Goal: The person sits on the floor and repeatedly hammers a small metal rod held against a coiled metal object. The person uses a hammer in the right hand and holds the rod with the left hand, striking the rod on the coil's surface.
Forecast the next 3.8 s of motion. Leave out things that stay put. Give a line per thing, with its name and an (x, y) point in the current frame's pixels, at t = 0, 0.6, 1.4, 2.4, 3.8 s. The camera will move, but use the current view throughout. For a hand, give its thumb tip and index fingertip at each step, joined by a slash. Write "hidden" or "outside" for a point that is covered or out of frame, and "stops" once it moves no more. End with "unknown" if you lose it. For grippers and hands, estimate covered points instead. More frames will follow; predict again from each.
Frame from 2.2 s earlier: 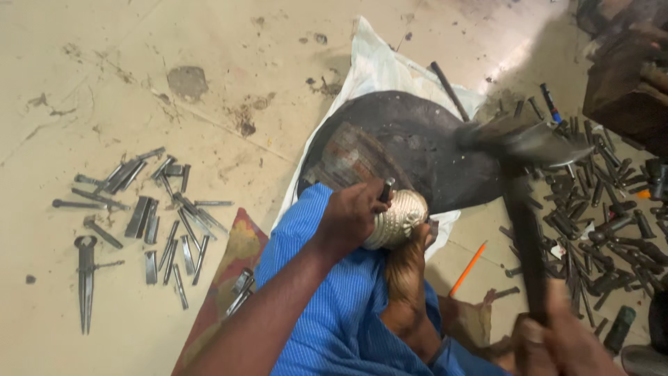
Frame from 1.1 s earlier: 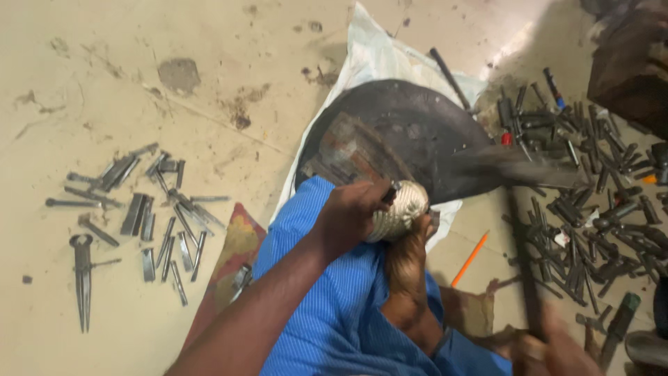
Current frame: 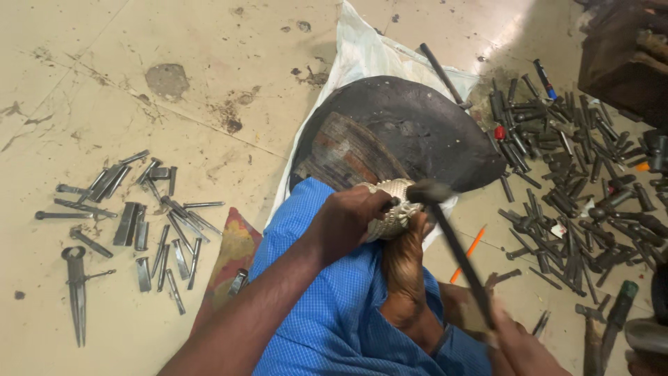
dark metal hammer: (457, 251) (502, 277) (585, 280) (411, 138) (452, 162)
small steel punch rod: (388, 205) (395, 213) (316, 181) (321, 161) (362, 163)
embossed silver vessel with coiled ridges: (391, 209) (391, 209) (391, 209) (374, 214) (382, 211)
left hand: (378, 218)/(386, 201) (382, 221)/(391, 212) (327, 183)/(328, 176) (325, 166)/(321, 167) (358, 173)/(361, 164)
right hand: (487, 291)/(502, 268) (413, 234)/(415, 215) (478, 290)/(486, 281) (388, 182)/(412, 180) (473, 256)/(483, 212)

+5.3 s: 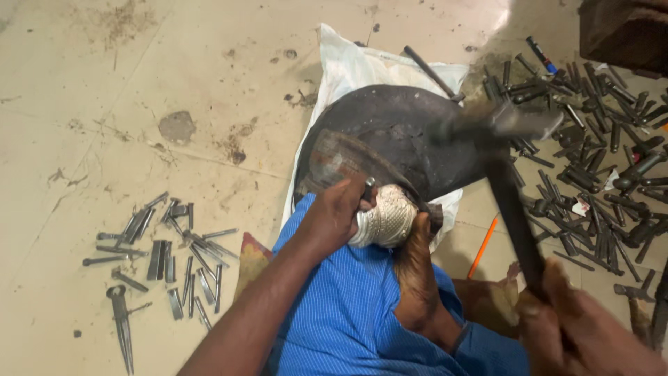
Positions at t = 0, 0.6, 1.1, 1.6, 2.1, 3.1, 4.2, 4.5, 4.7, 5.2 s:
dark metal hammer: (508, 198) (558, 229) (463, 237) (456, 253) (583, 300) (467, 269) (425, 168) (408, 177) (414, 151) (441, 174)
small steel punch rod: (367, 191) (377, 201) (379, 209) (387, 214) (385, 222) hidden (328, 172) (338, 174) (333, 173) (324, 148)
left hand: (356, 210)/(368, 186) (368, 221)/(377, 198) (374, 223)/(385, 203) (375, 225)/(385, 214) (377, 230)/(390, 217) (379, 259)/(382, 254) (328, 177)/(331, 180) (342, 184)/(332, 179) (338, 178)/(329, 172) (334, 155)/(336, 144)
right hand: (507, 294)/(505, 271) (510, 318)/(510, 301) (504, 309)/(504, 277) (501, 314)/(505, 282) (428, 235)/(423, 216) (486, 278)/(495, 261) (404, 226)/(420, 221) (402, 231)/(413, 217) (406, 218)/(421, 196) (449, 247)/(455, 228)

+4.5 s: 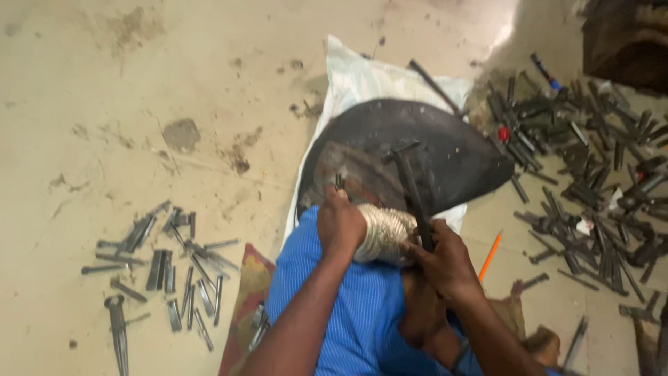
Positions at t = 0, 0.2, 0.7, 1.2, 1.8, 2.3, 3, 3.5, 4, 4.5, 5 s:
dark metal hammer: (411, 190) (418, 164) (445, 188) (449, 177) (442, 166) (499, 117) (526, 121) (454, 191) (434, 213) (570, 181) (486, 226)
small steel punch rod: (340, 185) (336, 184) (328, 159) (369, 169) (371, 173) (371, 179) (371, 184) (372, 186) (376, 191) (383, 195) (393, 198)
left hand: (345, 195)/(334, 190) (341, 189)/(332, 182) (338, 166)/(340, 155) (375, 179)/(371, 174) (370, 185)/(370, 179) (369, 191)/(374, 165) (366, 198)/(376, 168) (366, 201)/(376, 177) (359, 209)/(380, 178) (367, 219)/(385, 183) (375, 216)/(397, 181)
right hand: (404, 244)/(416, 230) (409, 231)/(424, 210) (452, 262)/(458, 244) (476, 251)/(474, 238) (489, 242)/(484, 201) (531, 232)/(530, 184) (540, 276)/(539, 232) (523, 279)/(521, 238) (534, 306)/(530, 273) (558, 304)/(561, 270) (564, 311)/(575, 288)

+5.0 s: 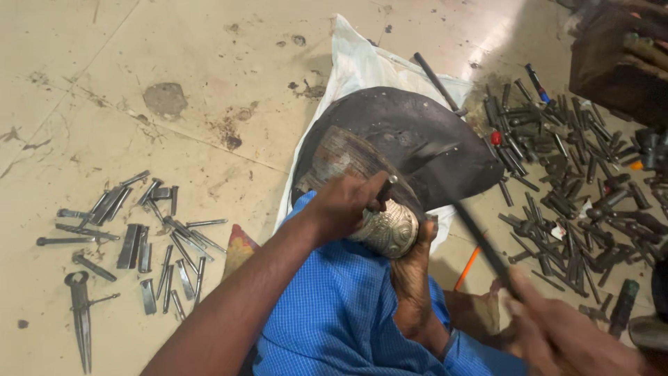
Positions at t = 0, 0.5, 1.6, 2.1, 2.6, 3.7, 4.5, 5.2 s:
dark metal hammer: (470, 225) (569, 225) (546, 254) (465, 266) (616, 302) (396, 164) (438, 153) (428, 145)
small steel punch rod: (385, 190) (394, 195) (395, 209) (394, 218) (291, 192) (326, 164) (357, 153) (361, 157)
left hand: (364, 206)/(392, 173) (382, 206)/(396, 177) (383, 215)/(391, 207) (374, 222)/(388, 216) (306, 193)/(315, 187) (335, 177)/(320, 159) (350, 161)/(358, 156) (360, 179)/(356, 148)
right hand: (535, 308)/(545, 287) (443, 212)/(398, 196) (436, 224)/(385, 212) (427, 231)/(393, 215) (437, 241)/(409, 232) (385, 210)/(401, 205) (459, 224)/(459, 212) (487, 192)/(482, 161)

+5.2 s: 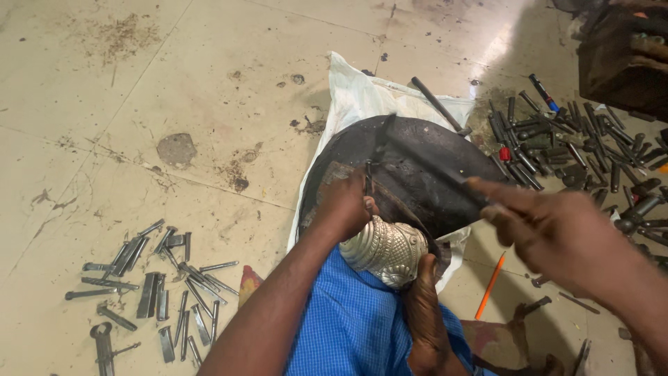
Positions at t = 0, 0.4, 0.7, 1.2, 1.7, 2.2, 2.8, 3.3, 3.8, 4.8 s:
dark metal hammer: (433, 169) (459, 133) (488, 124) (449, 195) (522, 170) (531, 185) (569, 202) (507, 244) (487, 268) (572, 330)
small steel punch rod: (368, 183) (373, 188) (374, 190) (379, 195) (383, 199) (389, 205) (394, 212) (397, 220) (397, 226) (404, 241)
left hand: (370, 204)/(363, 174) (374, 203)/(366, 174) (375, 204)/(370, 173) (376, 206)/(377, 178) (379, 213)/(384, 181) (385, 220)/(387, 189) (390, 225)/(390, 205) (391, 230)/(391, 216) (391, 233)/(394, 224) (391, 243)/(397, 240)
right hand: (498, 214)/(491, 182) (524, 209)/(521, 170) (547, 225)/(541, 187) (524, 259)/(517, 223) (563, 279)/(563, 238) (575, 303)/(573, 269) (553, 341)/(544, 296) (587, 346)/(581, 315) (567, 343)/(567, 309) (611, 339)/(609, 309)

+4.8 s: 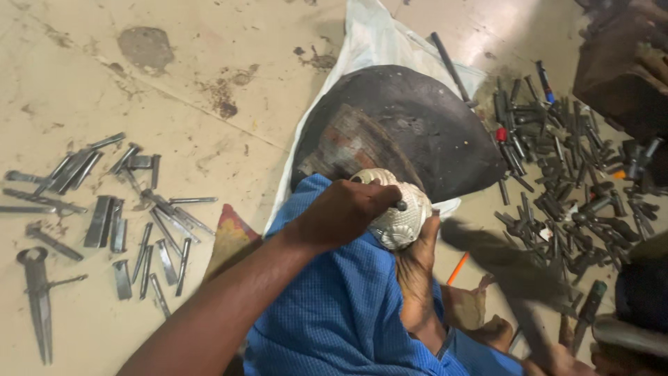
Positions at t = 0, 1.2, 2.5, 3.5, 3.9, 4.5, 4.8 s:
dark metal hammer: (517, 301) (415, 160) (586, 103) (558, 151) (456, 194) (457, 200) (465, 209)
small steel punch rod: (397, 204) (307, 146) (377, 149) (385, 161) (384, 166) (389, 176) (391, 180)
embossed silver vessel with coiled ridges: (395, 212) (379, 216) (396, 219) stops
left hand: (383, 203)/(390, 201) (326, 155)/(323, 150) (377, 164)/(379, 132) (374, 179)/(390, 145) (375, 184)/(391, 148) (379, 191)/(391, 170) (380, 192)/(393, 170)
right hand: (550, 311)/(549, 287) (388, 208)/(402, 197) (546, 226)/(553, 186) (540, 267)/(552, 231) (525, 287)/(527, 256) (520, 303)/(531, 268) (524, 301)/(528, 279)

